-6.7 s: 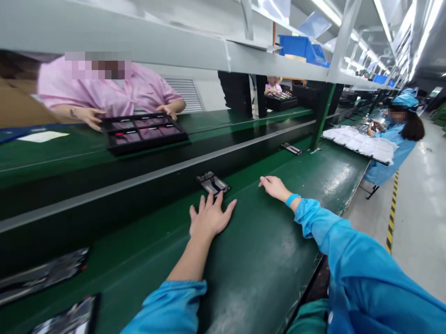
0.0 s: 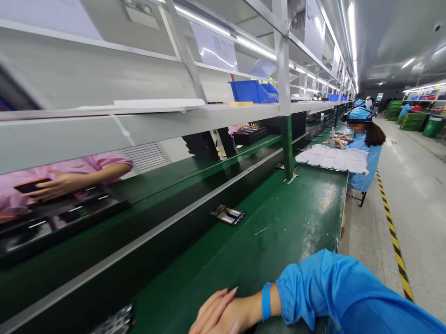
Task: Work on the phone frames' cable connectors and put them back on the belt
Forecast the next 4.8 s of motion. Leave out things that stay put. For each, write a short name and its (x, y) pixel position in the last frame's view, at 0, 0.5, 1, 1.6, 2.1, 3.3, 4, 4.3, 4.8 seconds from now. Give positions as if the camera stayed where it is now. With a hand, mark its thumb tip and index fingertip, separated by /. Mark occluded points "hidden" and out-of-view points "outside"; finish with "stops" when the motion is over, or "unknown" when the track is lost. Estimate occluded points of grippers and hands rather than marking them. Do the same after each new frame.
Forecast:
open phone frame with black flex cable: (113, 323) (113, 323) (186, 245) (186, 300) (195, 304) (210, 299) (211, 295) (212, 299) (213, 299)
thin metal pick tool: (261, 231) (245, 215) (237, 207) (224, 221) (224, 213) (229, 237) stops
right hand: outside/(121, 321) (188, 242)/(184, 233) (195, 235)/(196, 236) (188, 250)/(180, 250) (194, 250)/(183, 254) outside outside outside outside

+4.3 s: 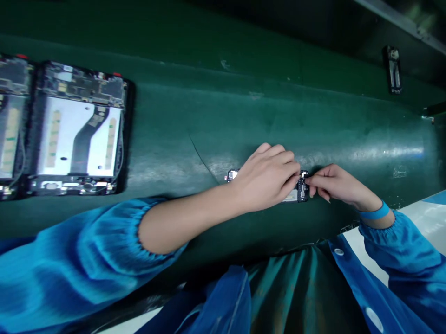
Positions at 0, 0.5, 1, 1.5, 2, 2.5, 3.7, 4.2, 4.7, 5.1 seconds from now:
open phone frame with black flex cable: (268, 186) (268, 186) (268, 186) (269, 187) (270, 184) (266, 189) (266, 188) (264, 187) (283, 155) (289, 158)
thin metal pick tool: (311, 174) (311, 175) (312, 174) (314, 173) (316, 171) (316, 199) (327, 175) (354, 194) (398, 176) (320, 190)
left hand: (229, 176)/(221, 180) (229, 179)/(219, 184) (226, 179)/(217, 186) (226, 173)/(223, 178) (230, 170)/(230, 167) (219, 205)/(231, 181) (220, 203)/(229, 179) (235, 204)/(232, 181) (212, 192)/(226, 178) (210, 156)/(222, 132)
right hand: (235, 184)/(240, 198) (232, 183)/(238, 197) (234, 184)/(239, 196) (233, 181)/(238, 194) (240, 179)/(244, 193) (235, 198)/(237, 204) (246, 174)/(243, 190) (260, 186)/(253, 200) (289, 168)/(281, 161) (233, 186)/(234, 203)

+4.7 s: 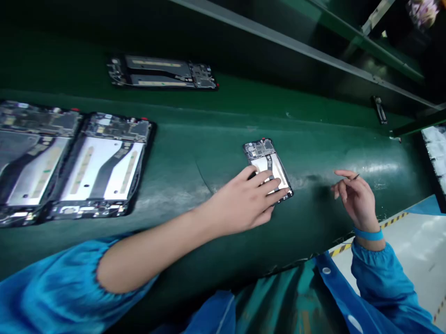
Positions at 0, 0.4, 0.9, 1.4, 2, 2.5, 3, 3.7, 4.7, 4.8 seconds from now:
open phone frame with black flex cable: (268, 171) (275, 173) (271, 206) (266, 202) (263, 198) (261, 198) (263, 198) (263, 200) (277, 211) (282, 214)
thin metal pick tool: (348, 181) (297, 198) (304, 193) (300, 186) (287, 182) (285, 183) (286, 183) (284, 184) (292, 191) (292, 193)
left hand: (206, 208)/(217, 194) (203, 175)/(212, 155) (200, 205)/(186, 190) (198, 201)/(187, 190) (188, 187)/(188, 193) (188, 186)/(189, 193) (192, 190)/(192, 194) (190, 191)/(191, 194) (220, 185)/(219, 191) (220, 187)/(218, 192)
right hand: (271, 181)/(264, 175) (224, 201)/(226, 218) (228, 198)/(234, 211) (225, 194)/(232, 205) (224, 195)/(232, 207) (225, 196)/(231, 208) (225, 196)/(230, 208) (224, 196)/(230, 207) (224, 194)/(228, 204) (222, 194)/(227, 204)

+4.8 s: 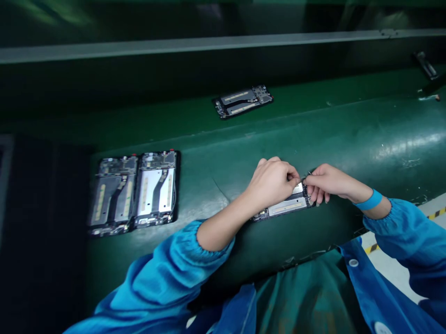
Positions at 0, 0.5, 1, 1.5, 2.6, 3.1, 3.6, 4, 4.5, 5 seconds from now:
open phone frame with black flex cable: (282, 200) hidden (355, 93) (316, 64) stops
open phone frame with black flex cable: (242, 101) (242, 101) (275, 114) (302, 215) (270, 197) (266, 195) stops
left hand: (227, 180)/(227, 186) (222, 174)/(218, 170) (179, 122)/(160, 84) (235, 207)/(243, 187) (222, 189)/(219, 194) (225, 192)/(222, 198) (223, 189)/(222, 196) (223, 185)/(224, 190) (220, 195)/(224, 186) (223, 215)/(229, 192)
right hand: (231, 187)/(236, 196) (231, 174)/(235, 180) (248, 105)/(251, 109) unknown

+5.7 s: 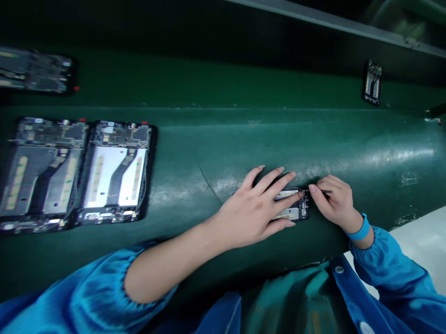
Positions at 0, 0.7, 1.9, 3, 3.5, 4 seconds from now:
open phone frame with black flex cable: (272, 206) (277, 206) (270, 206) (272, 207) (274, 214) (273, 218)
thin metal pick tool: (320, 191) (315, 182) (296, 184) (298, 184) (302, 190) (300, 193)
left hand: (221, 222)/(230, 197) (218, 214)/(222, 194) (188, 196)/(188, 197) (199, 190)/(200, 197) (214, 188)/(214, 194) (215, 187)/(215, 193)
right hand: (239, 188)/(242, 200) (232, 195)/(240, 207) (231, 197)/(237, 207) (230, 196)/(236, 206) stops

